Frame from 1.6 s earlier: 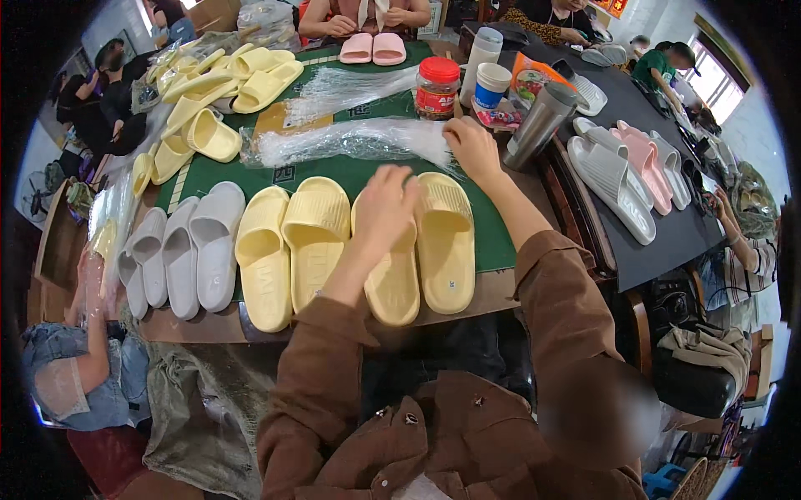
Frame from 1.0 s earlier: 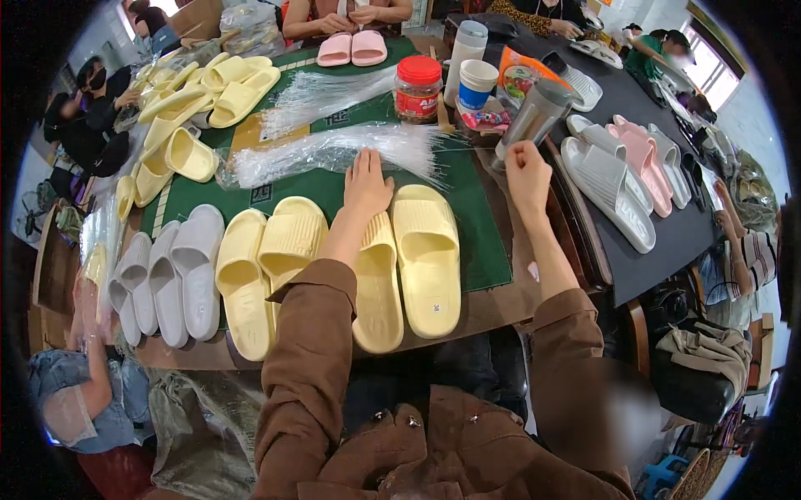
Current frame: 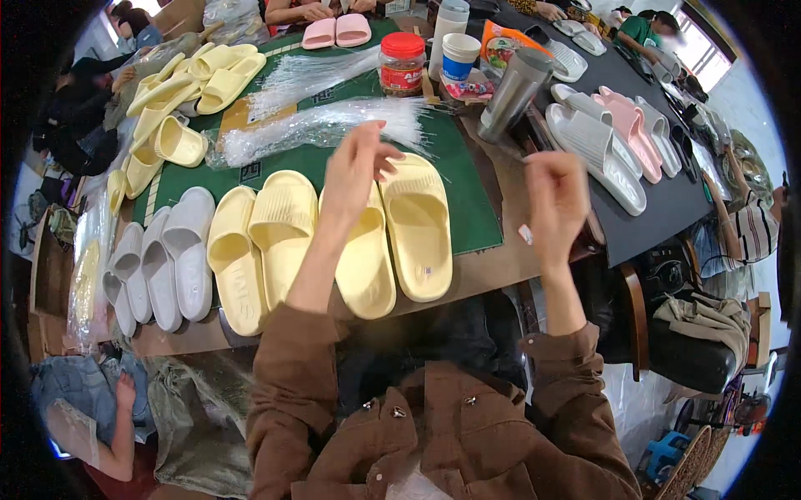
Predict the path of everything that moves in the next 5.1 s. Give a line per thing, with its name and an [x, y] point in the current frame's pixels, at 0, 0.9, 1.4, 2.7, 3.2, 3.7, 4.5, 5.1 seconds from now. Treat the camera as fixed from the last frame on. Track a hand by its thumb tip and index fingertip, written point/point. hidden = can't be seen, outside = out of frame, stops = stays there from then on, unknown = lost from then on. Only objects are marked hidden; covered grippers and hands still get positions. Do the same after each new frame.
clear plastic zip tie: [507, 151] [396, 274] [385, 255] hidden [380, 152] [384, 155] [379, 155] [377, 165]
left hand: [373, 130]/[384, 125] [336, 256]/[327, 221] [358, 274]/[361, 257] [401, 218]/[384, 229] [401, 215]/[381, 222] [404, 217]/[383, 221] [410, 223]/[389, 225] [415, 246]/[390, 229]
right hand: [531, 166]/[533, 160] [437, 298]/[436, 292] [422, 259]/[421, 252] [424, 220]/[415, 209] [410, 148]/[420, 148] [417, 153]/[420, 150] [380, 143]/[376, 141] [388, 149]/[382, 150]

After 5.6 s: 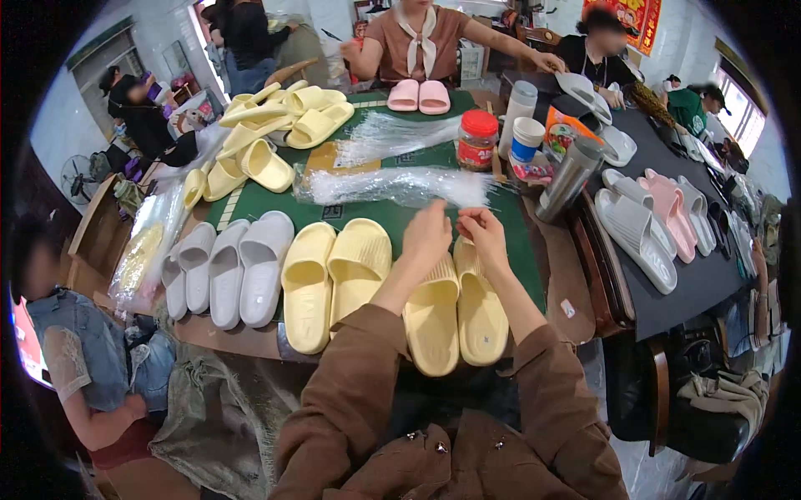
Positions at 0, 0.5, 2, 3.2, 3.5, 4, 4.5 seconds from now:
clear plastic zip tie: [454, 219] [452, 223] [449, 226] [455, 241] [447, 228] hidden hidden
left hand: [446, 218]/[444, 210] [450, 224]/[447, 224] [445, 219]/[442, 229] [443, 227]/[441, 229] [432, 208]/[431, 218] [394, 195]/[391, 204] [401, 191]/[393, 201]
right hand: [466, 216]/[462, 212] [459, 221]/[456, 218] [455, 226]/[454, 217] [592, 320]/[592, 314] [605, 382]/[604, 382] [530, 431]/[529, 432] [503, 433]/[499, 435]

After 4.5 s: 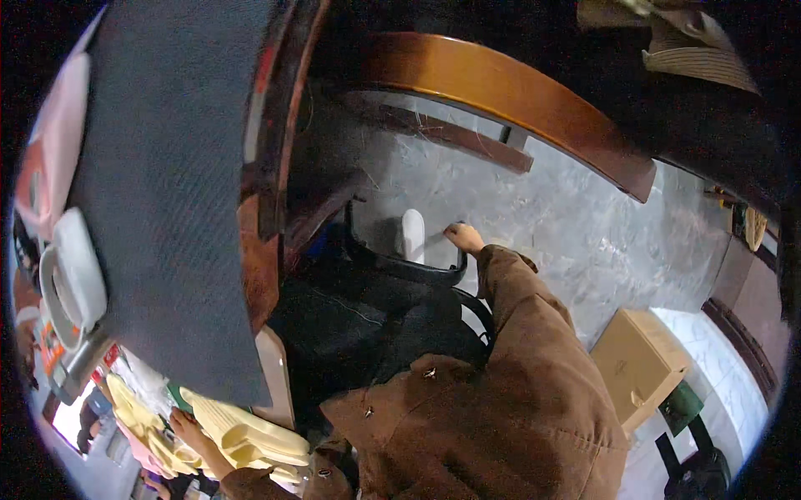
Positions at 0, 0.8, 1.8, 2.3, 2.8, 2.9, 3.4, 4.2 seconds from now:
gray slipper: [413, 236] [409, 247] [424, 250] [463, 256] [70, 296] [88, 262] [118, 441] [117, 422]
clear plastic zip tie: hidden hidden hidden [190, 383] [182, 384] [179, 386] [176, 391] [185, 400]
left hand: [168, 406]/[178, 408] [169, 418]/[176, 417] [180, 396]/[188, 395] [174, 388]/[184, 386] [170, 394]/[178, 388] [170, 398]/[176, 390] [164, 401]/[169, 392] [181, 407]/[179, 402]
right hand: [443, 233]/[445, 232] [395, 245]/[387, 232] [408, 200]/[406, 192] [541, 253]/[537, 202] [36, 333]/[33, 294] [45, 299]/[39, 267] [102, 414]/[102, 430] [133, 390]/[136, 384]

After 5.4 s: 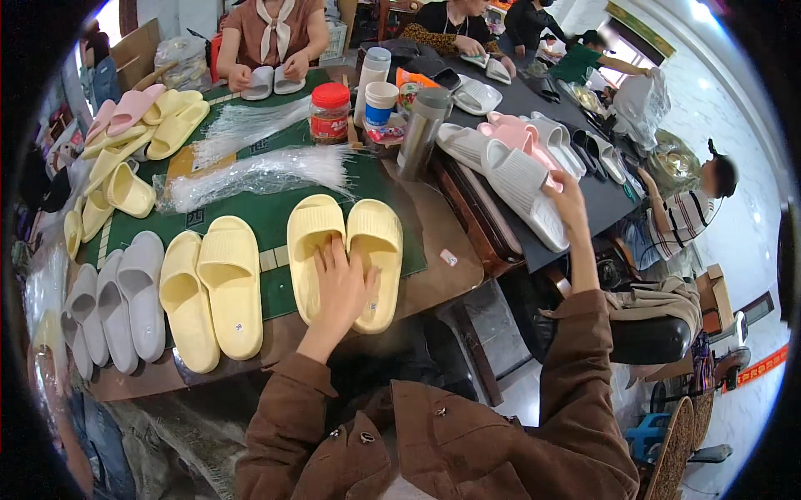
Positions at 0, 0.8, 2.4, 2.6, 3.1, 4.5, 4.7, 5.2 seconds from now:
yellow slipper: [315, 256] [302, 256] [106, 322] stops
yellow slipper with size sticker: [374, 262] [370, 262] [134, 300] stops
gray slipper: [526, 192] [467, 196] [325, 275] [325, 275] [325, 275] [331, 273] [332, 272] [322, 291]
gray slipper with size sticker: [473, 151] [474, 146] [379, 254] [379, 254] [379, 254] [386, 252] [388, 251] [381, 277]
clear plastic zip tie: hidden hidden [365, 263] [366, 292] [391, 367] hidden hidden hidden
left hand: [378, 269]/[359, 240] [354, 264]/[347, 248] [339, 282]/[342, 249] [372, 316]/[387, 307] [326, 304]/[343, 292] [374, 277]/[333, 248] [382, 271]/[344, 250] [362, 292]/[342, 279]
right hand: [555, 187]/[559, 173] [491, 171]/[492, 167] [407, 262]/[390, 249] [400, 284]/[377, 275] [400, 353]/[387, 353] [381, 245]/[379, 239] [374, 245]/[378, 243] [357, 262]/[360, 271]

